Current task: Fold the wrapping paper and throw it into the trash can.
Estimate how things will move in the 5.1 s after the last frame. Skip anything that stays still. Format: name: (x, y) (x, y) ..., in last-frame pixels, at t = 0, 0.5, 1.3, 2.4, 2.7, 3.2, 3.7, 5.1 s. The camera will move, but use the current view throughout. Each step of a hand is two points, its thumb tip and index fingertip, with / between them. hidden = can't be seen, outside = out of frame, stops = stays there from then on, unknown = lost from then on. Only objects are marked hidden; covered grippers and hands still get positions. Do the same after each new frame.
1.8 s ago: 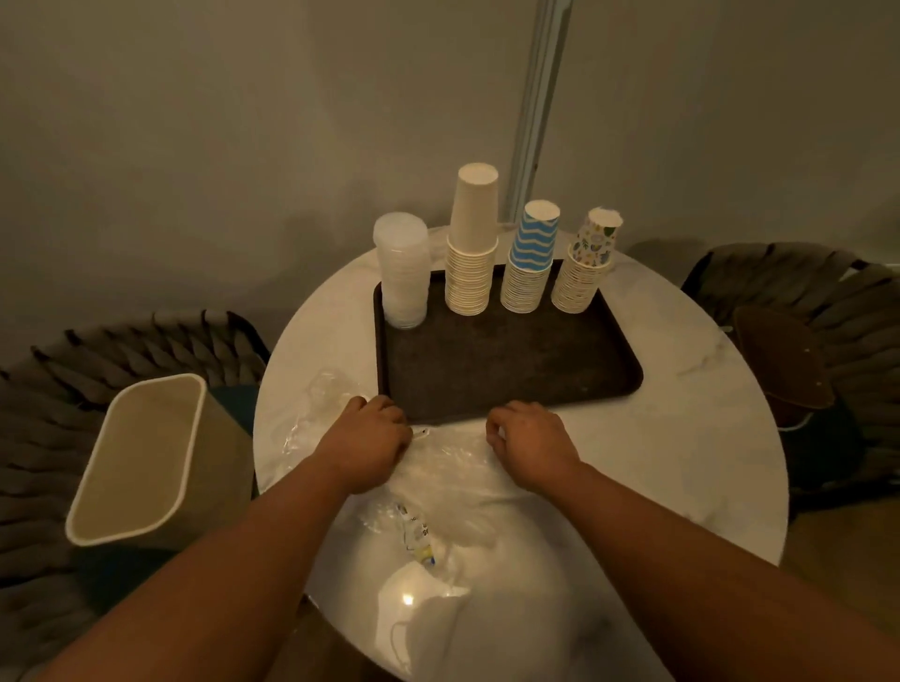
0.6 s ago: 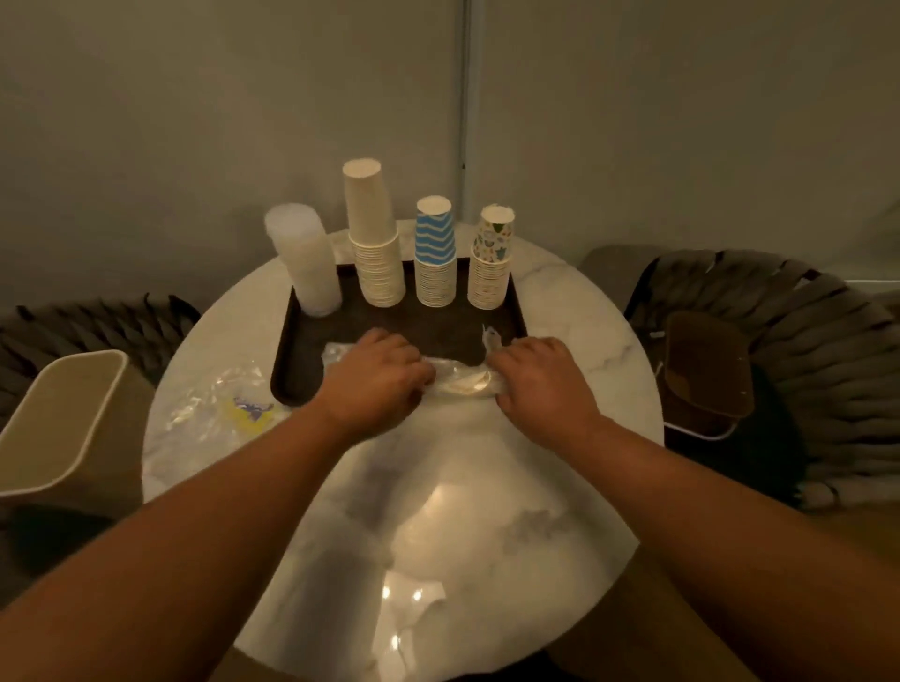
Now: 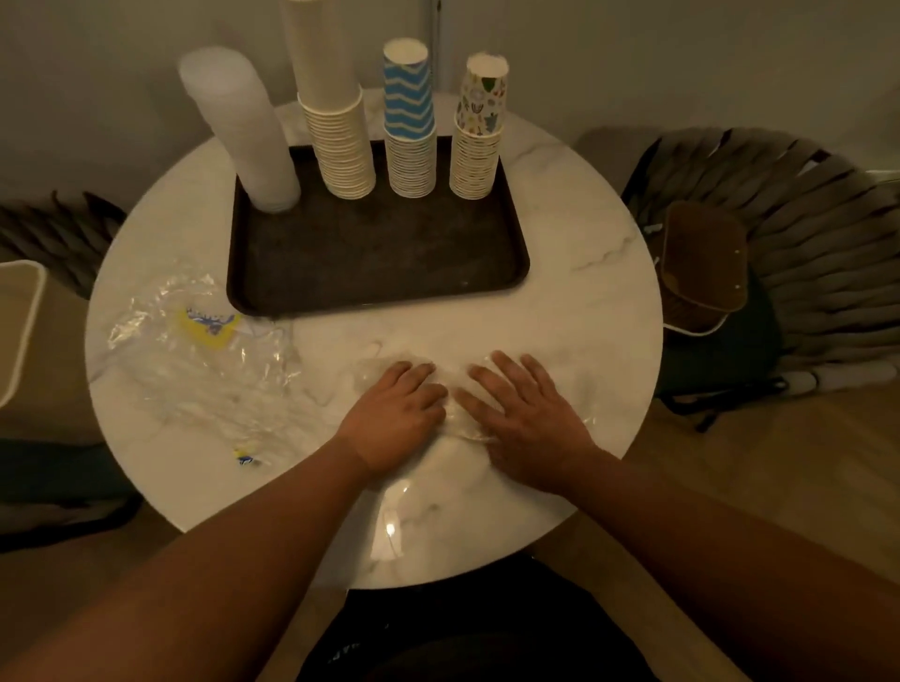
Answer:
clear plastic wrapper: (457, 401) (467, 382) (488, 377) (531, 360) (538, 351) (532, 368) (534, 334) (351, 272)
left hand: (427, 422)/(430, 411) (410, 375)/(414, 374) (467, 423)/(475, 376) (512, 311)/(514, 305) (524, 374)/(544, 339) (508, 405)/(517, 371) (523, 322)/(516, 300) (335, 263)/(335, 249)
right hand: (488, 437)/(462, 386) (519, 370)/(535, 395) (567, 355)/(585, 328) (533, 379)/(530, 405) (540, 359)/(538, 372) (532, 422)/(534, 377) (550, 325)/(555, 344) (370, 229)/(372, 240)

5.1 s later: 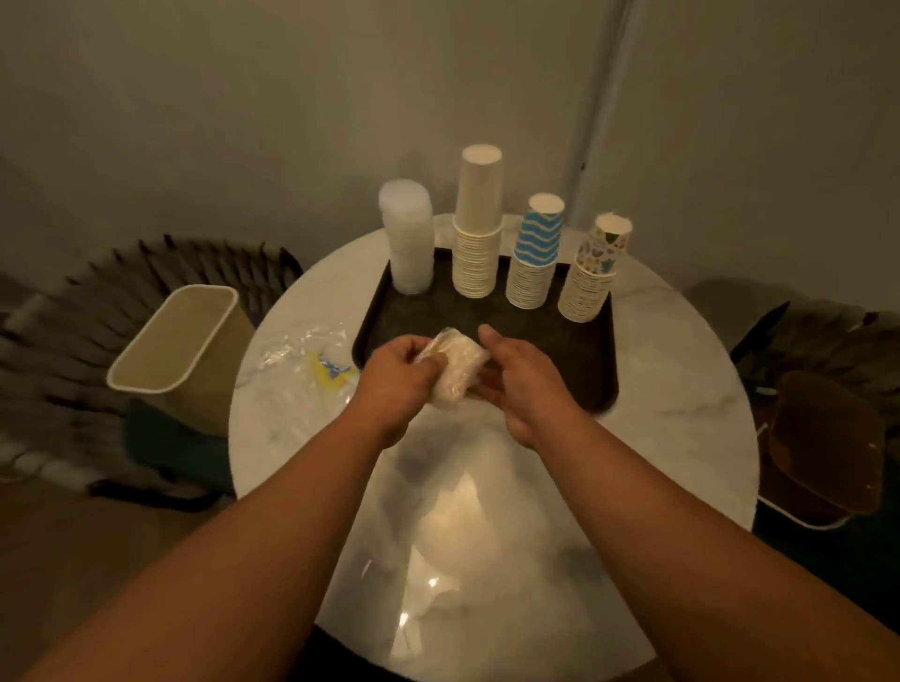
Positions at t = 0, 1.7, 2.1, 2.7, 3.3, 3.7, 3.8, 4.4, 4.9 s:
clear plastic wrapper: (308, 434) (308, 434) (308, 434) (308, 434) (308, 434) (343, 472) (345, 474) (530, 481) (519, 509)
right hand: (479, 335)/(478, 342) (230, 301)/(239, 300) unknown

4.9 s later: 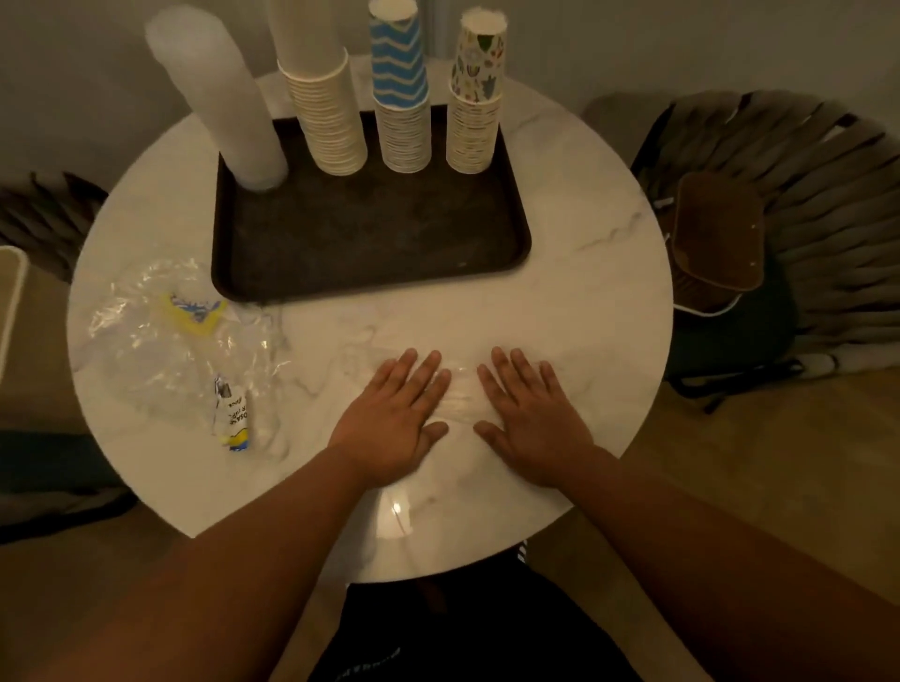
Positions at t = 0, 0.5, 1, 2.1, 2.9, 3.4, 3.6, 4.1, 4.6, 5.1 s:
clear plastic wrapper: (461, 391) (468, 374) (485, 361) (506, 364) (532, 388) (524, 398) (530, 401) (546, 366) (554, 357) (437, 279)
left hand: (445, 420)/(441, 368) (386, 391)/(387, 384) (451, 382)/(460, 350) (520, 294)/(524, 267) (536, 379)/(512, 385) (478, 403)/(513, 387) (501, 427)/(527, 406) (547, 319)/(544, 311) (571, 344)/(561, 347) (445, 276)/(441, 267)
right hand: (479, 419)/(487, 370) (534, 378)/(536, 386) (535, 355)/(562, 365) (489, 397)/(494, 420) (555, 383)/(571, 358) (537, 432)/(538, 394) (535, 437)/(545, 379) (572, 358)/(576, 370) (568, 352)/(582, 336) (451, 277)/(450, 277)

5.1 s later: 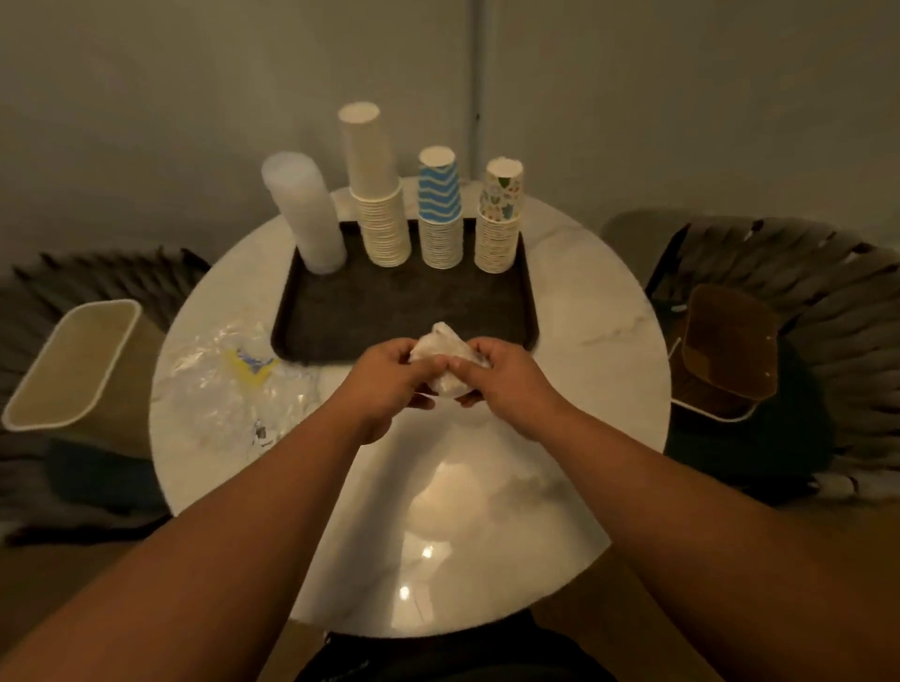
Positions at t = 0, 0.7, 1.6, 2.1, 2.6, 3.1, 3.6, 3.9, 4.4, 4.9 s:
clear plastic wrapper: (446, 359) (21, 306) hidden hidden (109, 401) hidden hidden hidden hidden hidden
clear plastic wrapper with white and yellow label: (225, 401) (225, 401) (225, 401) (225, 401) (225, 401) (225, 401) (225, 401) (275, 431) (337, 407) (428, 384)
left hand: (446, 357)/(446, 350) (19, 307)/(18, 302) unknown
right hand: (451, 359)/(453, 358) (32, 294)/(33, 288) (116, 345)/(128, 339) (115, 344)/(134, 337) (95, 331)/(128, 325) (166, 336)/(168, 317) (295, 475)/(321, 434) (255, 482)/(282, 433) (373, 422)/(370, 410) (490, 364)/(517, 347)

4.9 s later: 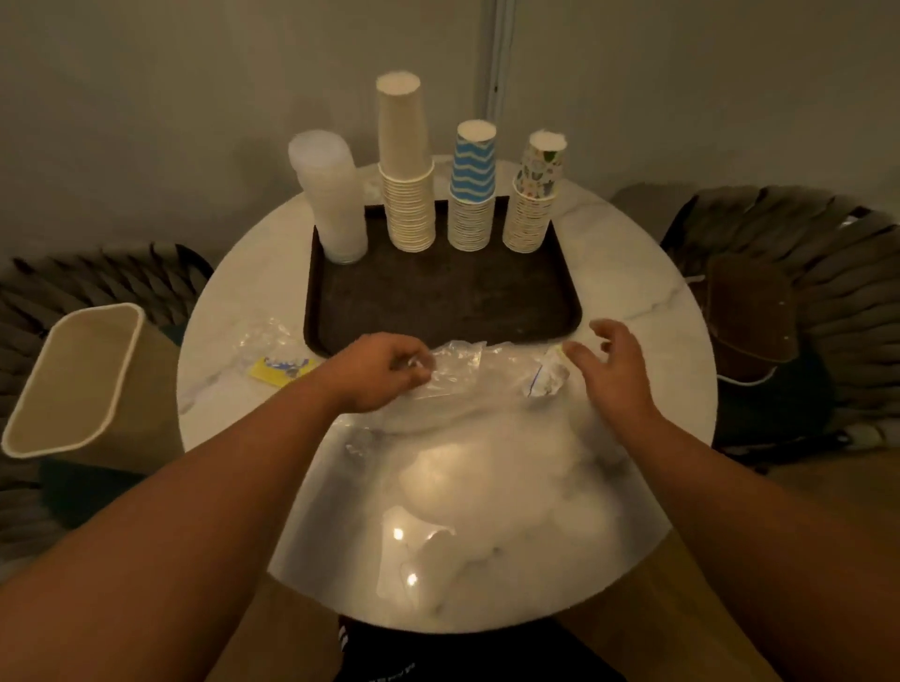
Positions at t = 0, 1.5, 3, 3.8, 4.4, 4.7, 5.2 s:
clear plastic wrapper with white and yellow label: (485, 371) (490, 449) (523, 420) (528, 422) (550, 413) stops
left hand: (431, 374)/(439, 370) (462, 480)/(465, 450) (488, 456)/(503, 418) (478, 459)/(492, 452) (539, 404)/(534, 373) (524, 441)/(557, 410) (535, 448)/(543, 425)
right hand: (559, 347)/(580, 327) (504, 489)/(499, 433) (607, 384)/(630, 370) (494, 483)/(506, 443) (546, 435)/(551, 438) (548, 436)/(559, 422) (557, 449)/(550, 441)

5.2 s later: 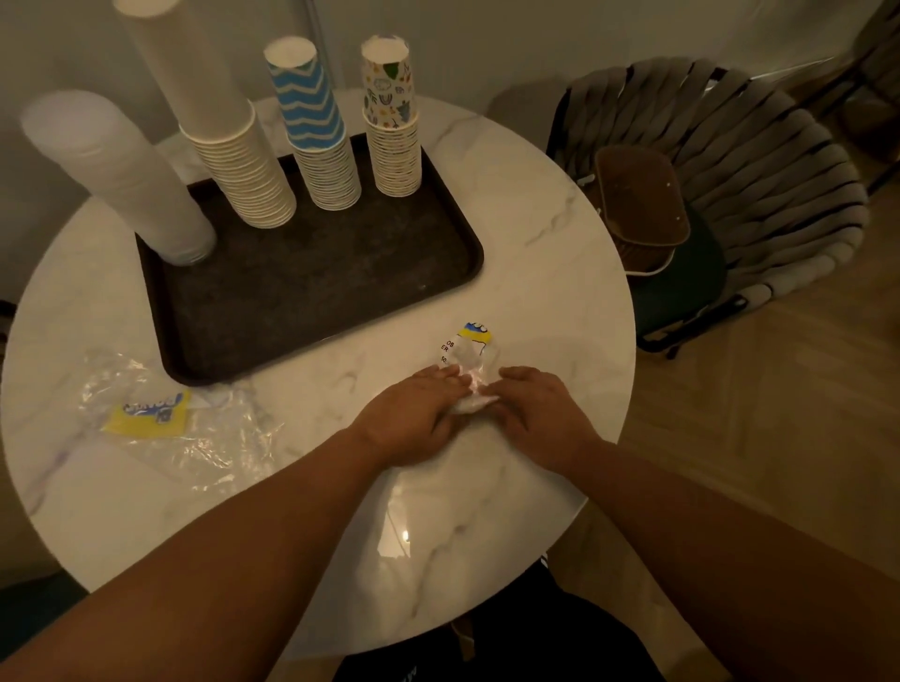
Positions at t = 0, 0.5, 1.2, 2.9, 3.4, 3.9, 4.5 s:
clear plastic wrapper with white and yellow label: (471, 368) (474, 357) (438, 388) hidden hidden outside hidden
left hand: (468, 413)/(472, 382) (459, 356)/(458, 335) (419, 448)/(456, 407) unknown
right hand: (491, 405)/(483, 396) (492, 341)/(502, 349) (448, 409)/(459, 424) outside unknown

